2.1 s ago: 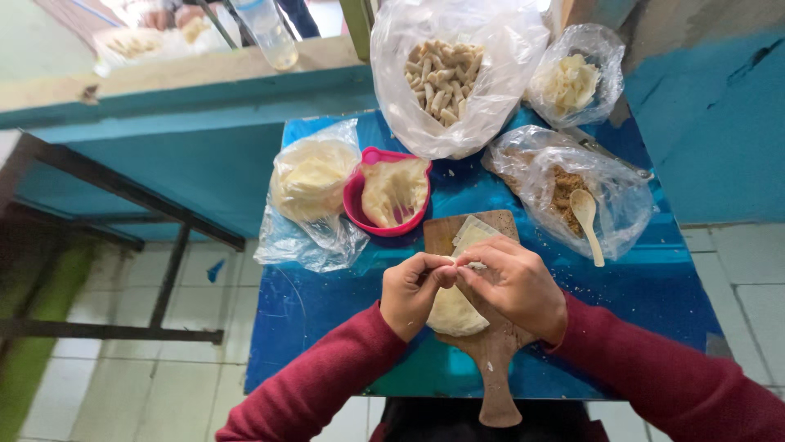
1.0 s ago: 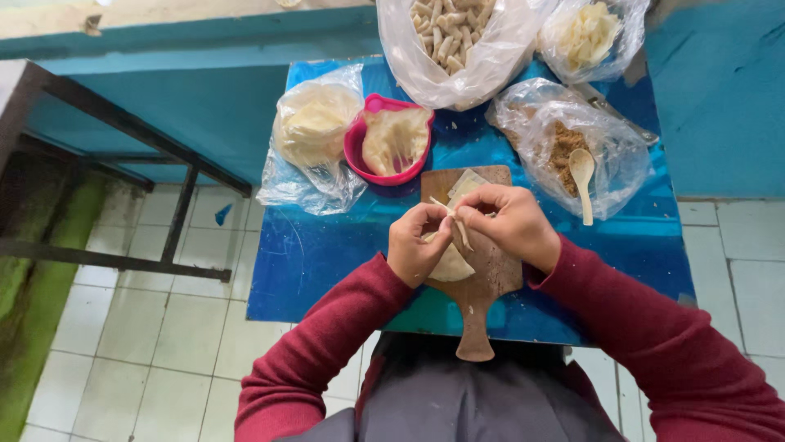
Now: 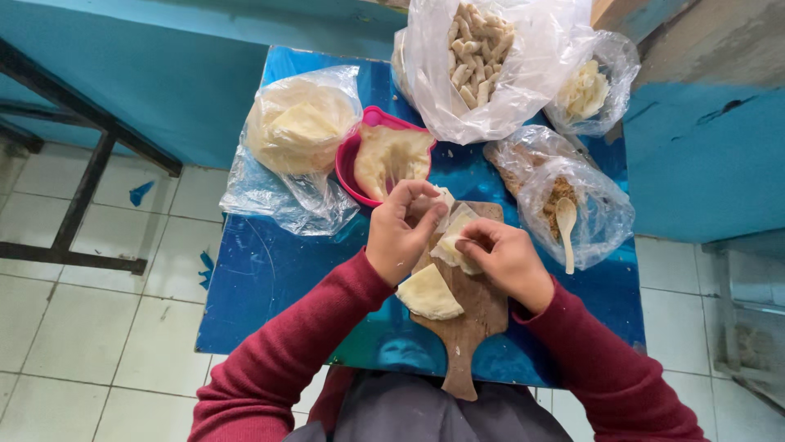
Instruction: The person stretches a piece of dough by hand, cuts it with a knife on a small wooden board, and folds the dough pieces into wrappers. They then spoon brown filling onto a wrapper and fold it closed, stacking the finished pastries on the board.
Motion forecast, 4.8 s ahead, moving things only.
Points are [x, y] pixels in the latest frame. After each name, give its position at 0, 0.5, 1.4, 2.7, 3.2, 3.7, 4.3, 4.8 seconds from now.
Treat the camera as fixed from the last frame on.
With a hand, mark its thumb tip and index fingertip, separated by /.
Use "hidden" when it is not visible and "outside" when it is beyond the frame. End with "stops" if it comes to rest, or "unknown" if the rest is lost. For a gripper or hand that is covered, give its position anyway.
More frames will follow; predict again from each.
wedge-shaped stack of dough wrappers: [429, 293] [429, 293] [429, 293] [439, 280] [460, 299] [464, 340] stops
thin dough wrapper: [432, 206] [430, 210] [465, 241] [470, 248] [470, 248] [470, 248] hidden hidden
thin dough wrapper: hidden hidden hidden hidden [483, 289] [514, 276] [475, 263] [465, 254]
left hand: [444, 207]/[435, 193] [443, 218]/[431, 195] [458, 255]/[459, 202] [446, 301]/[448, 292] [426, 299]/[430, 296] [456, 317]/[454, 299] [466, 265]/[461, 252] [445, 253]/[434, 251]
right hand: [461, 246]/[463, 240] [469, 240]/[472, 210] [473, 253]/[478, 249] [457, 306]/[457, 293] [516, 276]/[505, 271] [542, 275]/[541, 265] [477, 269]/[486, 236] [469, 261]/[484, 223]

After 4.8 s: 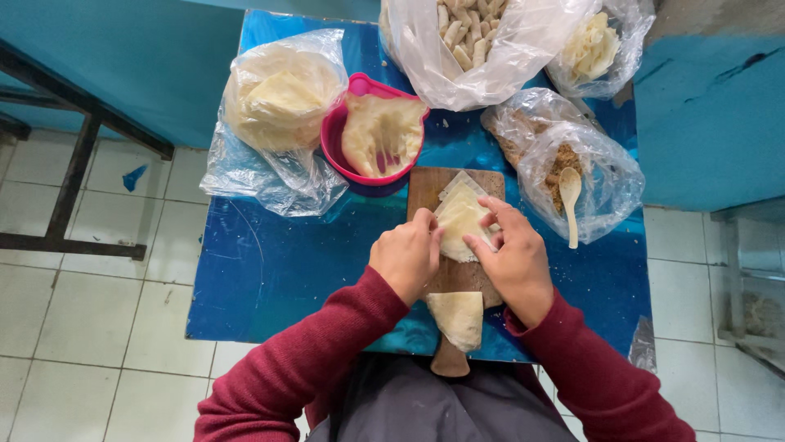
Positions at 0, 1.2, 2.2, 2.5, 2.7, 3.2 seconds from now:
wedge-shaped stack of dough wrappers: [456, 318] [454, 272] [453, 302] [451, 309] stops
thin dough wrapper: hidden hidden [518, 259] [476, 275] [476, 260] [459, 252]
left hand: [442, 231]/[430, 229] [451, 275]/[455, 272] [431, 308]/[439, 288] [462, 275]/[478, 266] [459, 262]/[464, 245] [388, 437]/[409, 425]
right hand: [466, 239]/[482, 198] [462, 301]/[470, 282] [544, 250]/[538, 251] [486, 275]/[492, 233] [477, 256]/[481, 225] [461, 252]/[472, 212]

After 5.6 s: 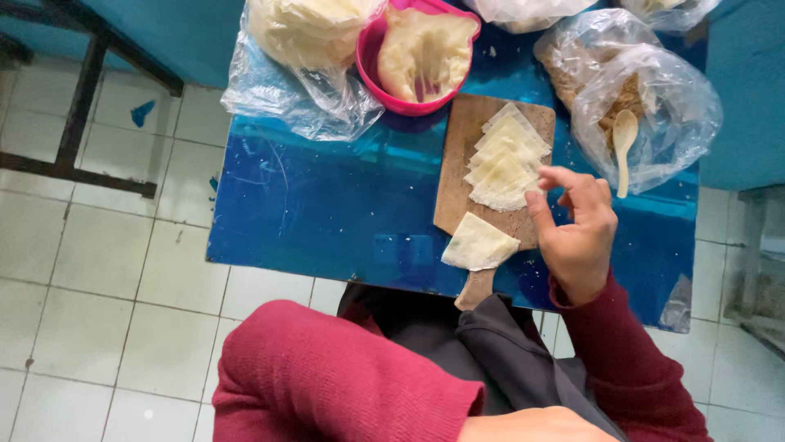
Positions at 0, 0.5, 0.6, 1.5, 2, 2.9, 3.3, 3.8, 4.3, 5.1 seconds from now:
wedge-shaped stack of dough wrappers: [478, 244] [468, 241] [486, 224] [511, 229] [494, 217] [482, 234] [510, 222] [510, 189] stops
left hand: outside [407, 347]/[416, 331] [332, 356]/[343, 328] [478, 242]/[485, 235] [476, 245]/[486, 235] [460, 219]/[478, 233] [493, 237]/[504, 217] [489, 202]/[485, 166] [476, 199]/[468, 187] [471, 198]/[462, 195]
right hand: [527, 194]/[540, 174] [483, 236]/[491, 231] [493, 228]/[499, 223] [518, 224]/[522, 194] [499, 243]/[501, 228] [510, 249]/[517, 230] [527, 224]/[513, 197] [513, 197]/[526, 165] [514, 191]/[528, 155] [525, 196]/[537, 174]

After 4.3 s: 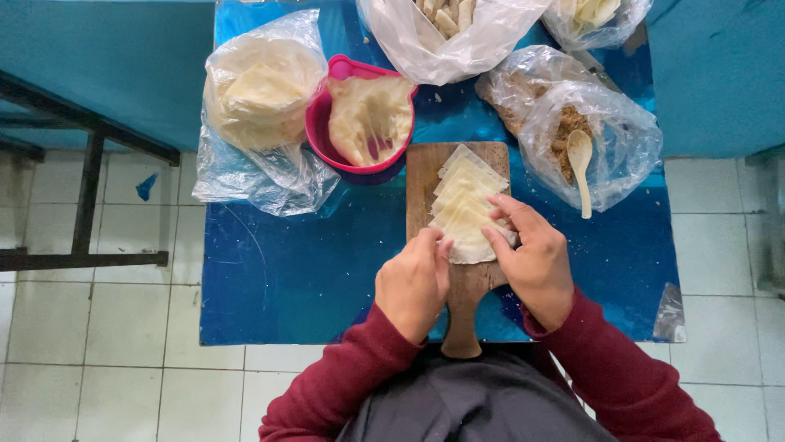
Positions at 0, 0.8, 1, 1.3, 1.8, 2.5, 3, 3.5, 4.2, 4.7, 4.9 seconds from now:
thin dough wrapper: hidden hidden [468, 232] [466, 224] [471, 230] [485, 247] [480, 249] [467, 243] [469, 244] [465, 251] [479, 253]
left hand: [450, 244]/[440, 234] [446, 243]/[437, 241] [439, 241]/[432, 237] [444, 243]/[431, 229] [454, 222]/[460, 176] [466, 254]/[462, 242] [468, 260]/[471, 212] [458, 261]/[465, 197] [453, 261]/[449, 245] [451, 257]/[448, 242] [464, 259]/[461, 218]
right hand: [486, 230]/[492, 194] [500, 231]/[507, 208] [495, 234]/[504, 211] [496, 239]/[506, 211] [478, 251]/[473, 230] [496, 262]/[503, 212] [499, 254]/[492, 214] [479, 263]/[488, 206] [483, 260]/[490, 219] [484, 253]/[482, 232] [467, 209]/[465, 185]

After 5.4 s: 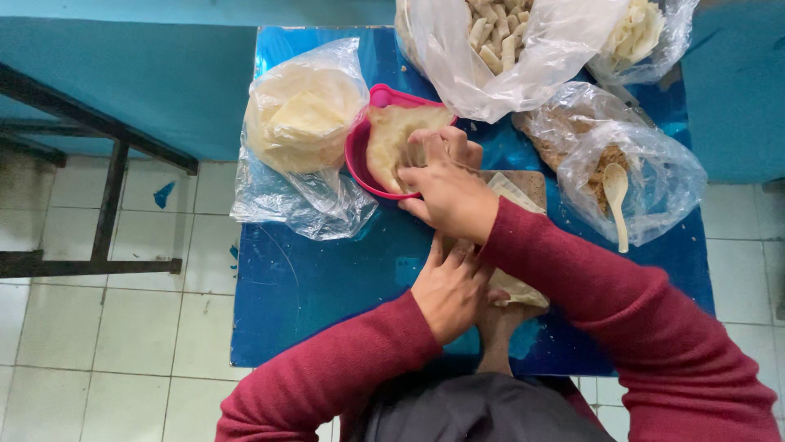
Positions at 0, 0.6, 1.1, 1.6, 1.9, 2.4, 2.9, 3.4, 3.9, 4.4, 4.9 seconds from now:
left hand: [506, 296]/[500, 242] [503, 287]/[493, 239] [490, 275]/[477, 222] [488, 277]/[473, 221] [490, 278]/[474, 223] [485, 267]/[467, 216] [485, 267]/[472, 213] [485, 263]/[477, 211] [486, 263]/[478, 211] [486, 266]/[484, 232] [487, 262]/[476, 209]
right hand: [404, 210]/[401, 183] [432, 212]/[436, 187] [542, 282]/[498, 258] [544, 265]/[491, 243] [566, 222]/[516, 194] [564, 216]/[511, 191] [549, 215]/[504, 189] [550, 195]/[502, 174] [540, 185]/[502, 160] [415, 206]/[408, 193] [531, 189]/[496, 179]

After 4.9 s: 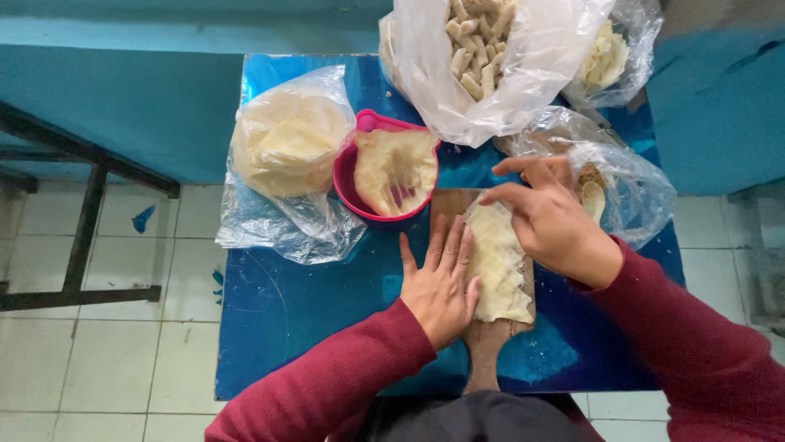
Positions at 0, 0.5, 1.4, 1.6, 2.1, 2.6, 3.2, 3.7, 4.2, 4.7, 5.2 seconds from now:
small cream spoon: [594, 205] [594, 205] [594, 205] [594, 205] [594, 205] [594, 205] [609, 200] [614, 195] [618, 190] [623, 186] [584, 269]
clear bag of brown filling: [589, 173] [589, 173] [589, 173] [589, 173] [589, 173] [589, 173] [589, 173] [589, 173] [620, 189] [603, 185] [603, 185]
left hand: [477, 282]/[464, 229] [473, 281]/[460, 228] [470, 279]/[456, 227] [466, 280]/[455, 227] [463, 282]/[453, 227] [458, 281]/[452, 226] [460, 274]/[451, 221] [487, 189]/[497, 163] [538, 145]/[548, 134] [482, 247]/[473, 232] [473, 311]/[458, 300]
right hand: [517, 210]/[483, 201] [525, 234]/[476, 218] [533, 240]/[494, 209] [532, 254]/[493, 220] [554, 268]/[506, 239] [579, 292]/[550, 277] [627, 220]/[633, 215] [607, 182]/[596, 167] [659, 189]/[650, 174] [665, 191]/[653, 187] [650, 283]/[635, 272]

